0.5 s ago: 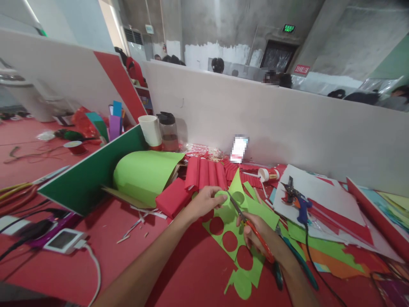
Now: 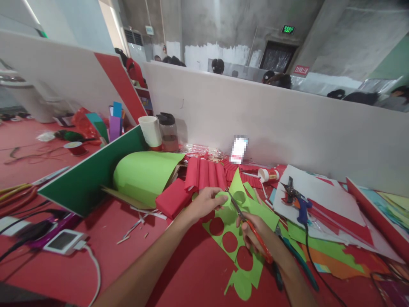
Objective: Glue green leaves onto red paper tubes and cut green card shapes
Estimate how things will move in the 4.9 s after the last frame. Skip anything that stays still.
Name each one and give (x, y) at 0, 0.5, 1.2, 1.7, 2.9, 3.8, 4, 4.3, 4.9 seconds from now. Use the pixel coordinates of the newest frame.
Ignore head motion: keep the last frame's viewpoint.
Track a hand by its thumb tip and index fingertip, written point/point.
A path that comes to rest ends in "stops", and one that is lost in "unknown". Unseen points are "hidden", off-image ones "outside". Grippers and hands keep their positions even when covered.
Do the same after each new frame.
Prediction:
red and yellow handled scissors: (246, 221) (246, 221) (245, 221) (245, 223) (246, 223) (265, 206) (265, 204) (266, 210) (286, 217)
green card sheet with round holes: (239, 235) (239, 235) (239, 235) (239, 235) (239, 235) (239, 223) stops
small green card circle: (222, 198) (222, 199) (222, 201) (222, 203) (223, 205) (214, 181) (214, 182) (220, 189) (210, 181)
left hand: (232, 198)/(226, 203) (232, 200)/(227, 204) (231, 202)/(226, 207) (230, 205)/(226, 211) (231, 208)/(227, 212) (214, 177)/(212, 184) (215, 178)/(213, 180) (221, 184)/(219, 183) (209, 174)/(205, 180)
right hand: (237, 222)/(236, 227) (238, 228)/(239, 228) (237, 223)/(239, 229) (239, 233)/(239, 231) (237, 228)/(241, 233) (255, 211)/(257, 202) (261, 212)/(260, 203) (263, 216)/(260, 200) (288, 224)/(280, 212)

